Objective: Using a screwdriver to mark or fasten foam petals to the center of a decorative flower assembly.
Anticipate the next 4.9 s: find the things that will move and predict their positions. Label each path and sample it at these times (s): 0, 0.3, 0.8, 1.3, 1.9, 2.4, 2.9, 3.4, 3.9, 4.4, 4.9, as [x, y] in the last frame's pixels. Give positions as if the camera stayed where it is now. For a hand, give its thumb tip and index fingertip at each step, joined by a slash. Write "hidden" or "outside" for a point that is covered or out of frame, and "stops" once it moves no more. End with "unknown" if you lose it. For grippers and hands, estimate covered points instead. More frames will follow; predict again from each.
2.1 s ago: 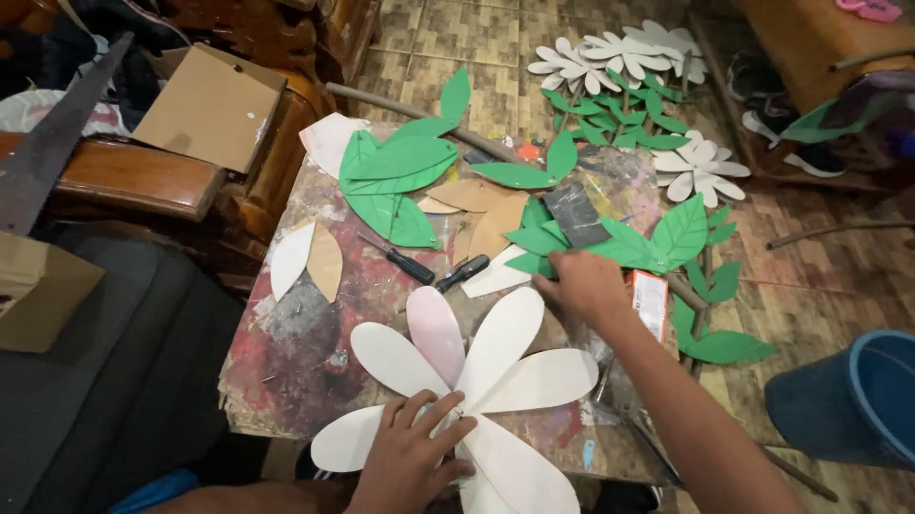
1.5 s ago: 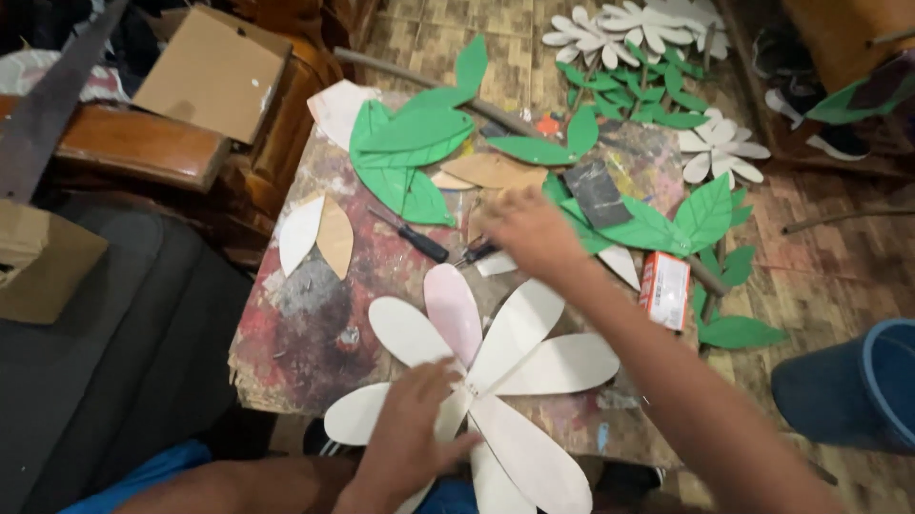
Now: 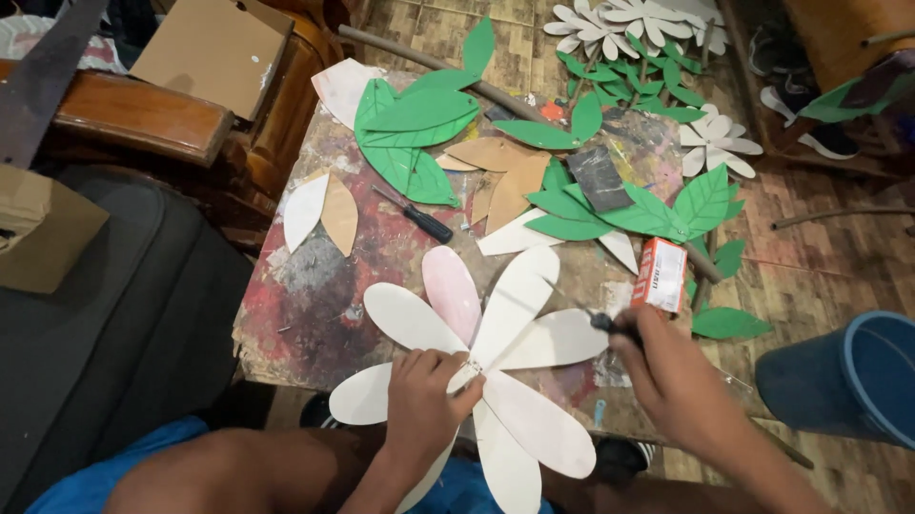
black-handled screwdriver with long shaft: [600, 323] [587, 362] [576, 363] [574, 364] [592, 353] [618, 331] [623, 329] [627, 325] [598, 385] [593, 392] [598, 383]
left hand: [478, 380]/[466, 355] [479, 376]/[467, 356] [488, 382]/[467, 357] [384, 406]/[351, 368] [397, 365]/[382, 344] [403, 254]/[412, 261] [441, 244]/[442, 247] [467, 233]/[461, 245] [391, 325]/[384, 340] [406, 365]/[395, 381] [427, 358]/[428, 355]
right hand: [615, 344]/[618, 334] [600, 382]/[603, 385] [585, 381]/[598, 388] [584, 380]/[593, 387] [598, 369]/[606, 369] [627, 351]/[632, 354] [634, 351]/[633, 350] [637, 346]/[639, 346] [573, 409]/[599, 413] [573, 411]/[568, 416] [579, 400]/[600, 423]

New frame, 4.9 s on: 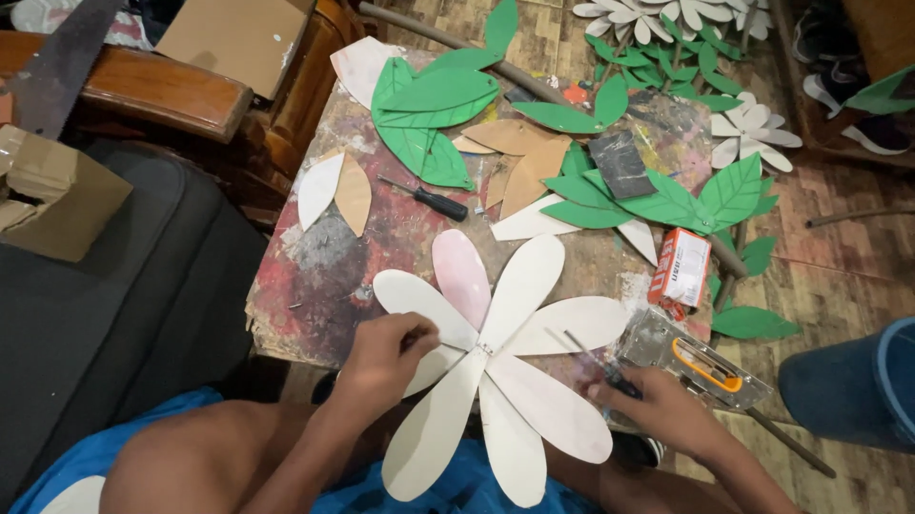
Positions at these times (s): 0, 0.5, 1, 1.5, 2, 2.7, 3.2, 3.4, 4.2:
black-handled screwdriver with long shaft: [610, 373] [618, 364] [616, 361] [600, 364] [561, 350] [672, 317] [599, 270] stops
black-handled screwdriver: [433, 201] [433, 201] [433, 201] [433, 201] [433, 201] [433, 201] [433, 201] [433, 201] [541, 312]
small metal screw: [445, 344] [484, 342] [487, 343] [487, 338] [488, 334] hidden hidden hidden hidden
left hand: [436, 338]/[438, 335] [480, 342]/[485, 334] [484, 343]/[488, 341] [488, 345]/[490, 342] [491, 354]/[493, 324] [484, 347]/[481, 358] [485, 349]/[475, 362] [478, 352]/[458, 360] [485, 353]/[472, 357]
right hand: [591, 388]/[611, 413] [596, 378]/[618, 408] [598, 376]/[606, 400] [601, 385]/[608, 365] [578, 374]/[566, 345] [690, 324]/[688, 314] [614, 287]/[617, 268] [503, 244]/[503, 232] [559, 307]/[551, 306]

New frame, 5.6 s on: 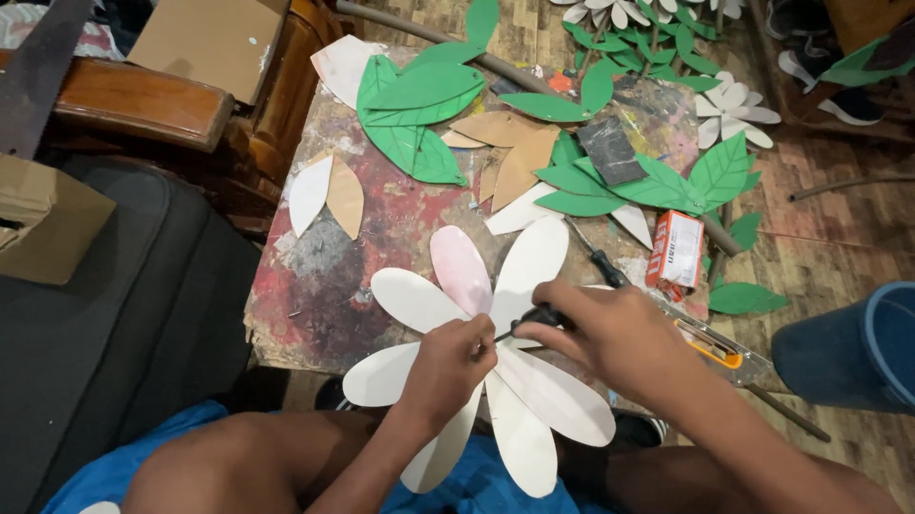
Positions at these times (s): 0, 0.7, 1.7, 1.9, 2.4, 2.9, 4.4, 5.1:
black-handled screwdriver: [532, 320] [531, 344] [520, 320] [524, 324] [509, 326] [525, 325] [533, 312] [549, 308]
small metal screw: hidden hidden hidden hidden hidden hidden [482, 355] [467, 331]
left hand: [490, 350]/[483, 351] [503, 346]/[494, 354] [502, 345]/[506, 347] [506, 349]/[500, 331] [504, 343]/[505, 341] [502, 344]/[500, 348] [498, 350]/[499, 347] [482, 331]/[488, 347]
right hand: [522, 337]/[548, 310] [546, 367]/[530, 336] [547, 327]/[526, 297] [533, 300]/[575, 313] [526, 342]/[527, 309] [533, 343]/[516, 283] [548, 315]/[545, 289] [561, 311]/[558, 283]

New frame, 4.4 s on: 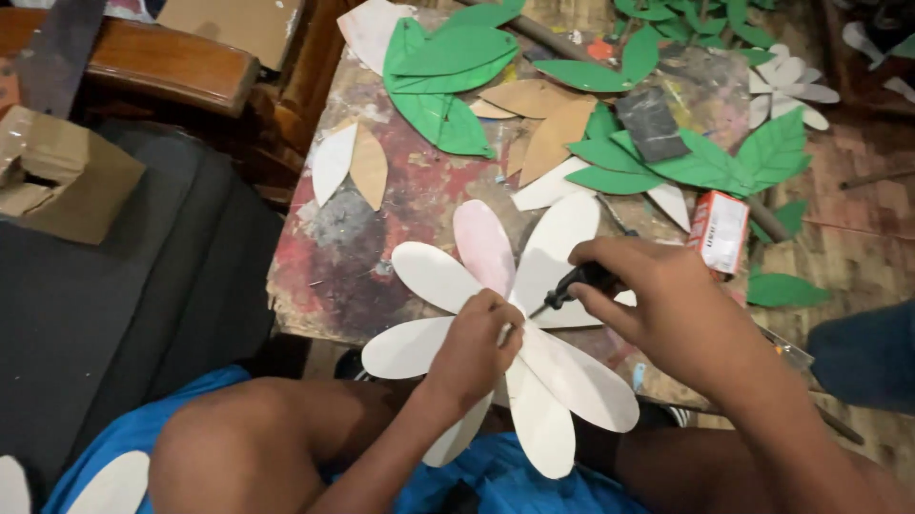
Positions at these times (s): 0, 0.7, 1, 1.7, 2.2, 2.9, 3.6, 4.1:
black-handled screwdriver: [563, 291] [580, 288] [582, 287] [574, 290] [567, 293] [558, 299] [535, 316] [542, 307]
small metal screw: [505, 334] [490, 309] [492, 311] [504, 315] [512, 318] hidden hidden hidden
left hand: [521, 330]/[522, 327] [506, 309]/[511, 326] [506, 312]/[510, 332] [502, 314]/[508, 332] [514, 317]/[521, 328] [503, 324]/[517, 327] stops
right hand: [579, 295]/[576, 267] [593, 291]/[591, 262] [596, 292]/[593, 261] [588, 294]/[585, 268] [584, 293]/[586, 266] [586, 309]/[571, 286] [585, 323]/[563, 324] [570, 308]/[562, 282]

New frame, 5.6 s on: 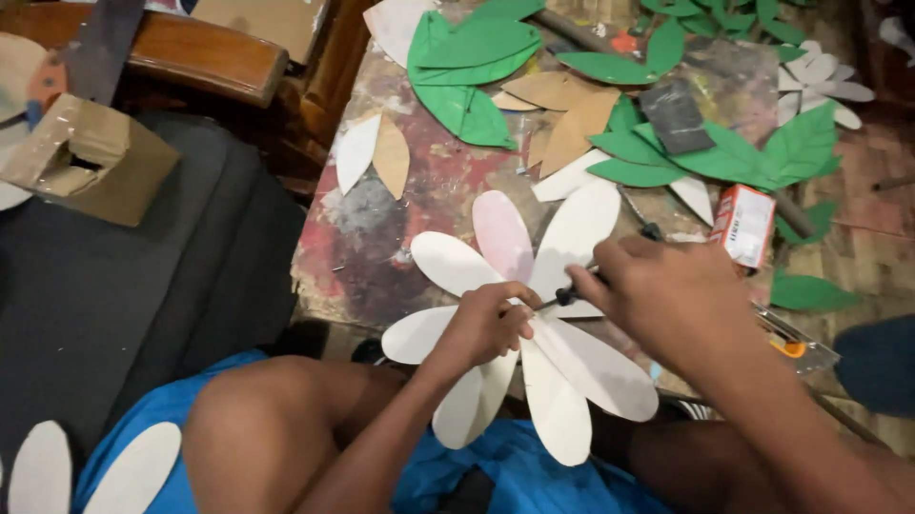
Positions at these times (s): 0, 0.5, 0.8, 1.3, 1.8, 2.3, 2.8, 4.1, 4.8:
black-handled screwdriver: [569, 294] [573, 284] [567, 275] [606, 259] [625, 248] [619, 251] [625, 250] [596, 264] [589, 267]
small metal screw: hidden hidden hidden hidden [529, 282] [518, 287] [521, 286] [546, 306] [541, 306]
left hand: [523, 305]/[538, 311] [533, 312]/[548, 306] [520, 312]/[539, 297] [529, 316]/[523, 325] [526, 293]/[529, 275] [523, 292]/[524, 280] [526, 294]/[527, 280] [533, 303]/[543, 297] [529, 302]/[537, 301]
right hand: [573, 270]/[621, 277] [549, 312]/[585, 271] [574, 289]/[590, 276] [621, 267]/[627, 239] [665, 238]/[658, 221] [660, 241]/[656, 219] [669, 236]/[667, 214] [610, 269]/[591, 241] [602, 273]/[590, 244]

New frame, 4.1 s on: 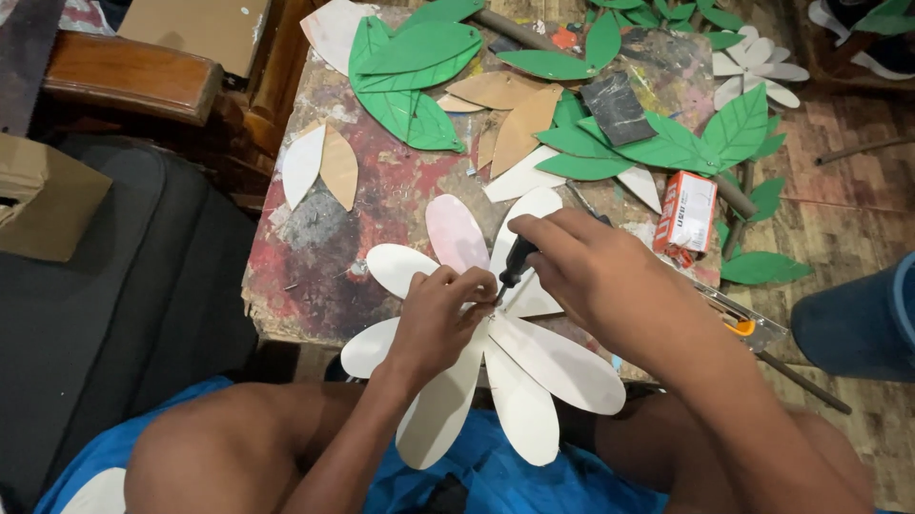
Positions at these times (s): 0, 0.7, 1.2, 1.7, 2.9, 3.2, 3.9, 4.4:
black-handled screwdriver: [515, 266] [512, 268] [518, 289] [562, 241] [591, 234] [582, 232] stops
left hand: [482, 304]/[491, 298] [479, 304]/[486, 302] [499, 315]/[500, 306] [482, 347]/[461, 332] [486, 325]/[476, 302] [486, 326]/[476, 301] [492, 330]/[481, 301] [493, 331]/[480, 302]
right hand: [542, 267]/[520, 240] [536, 271]/[523, 243] [512, 271]/[580, 282] [573, 230]/[598, 219] [626, 242]/[617, 221] [617, 223]/[623, 201] [511, 307]/[499, 307] [511, 304]/[513, 311]

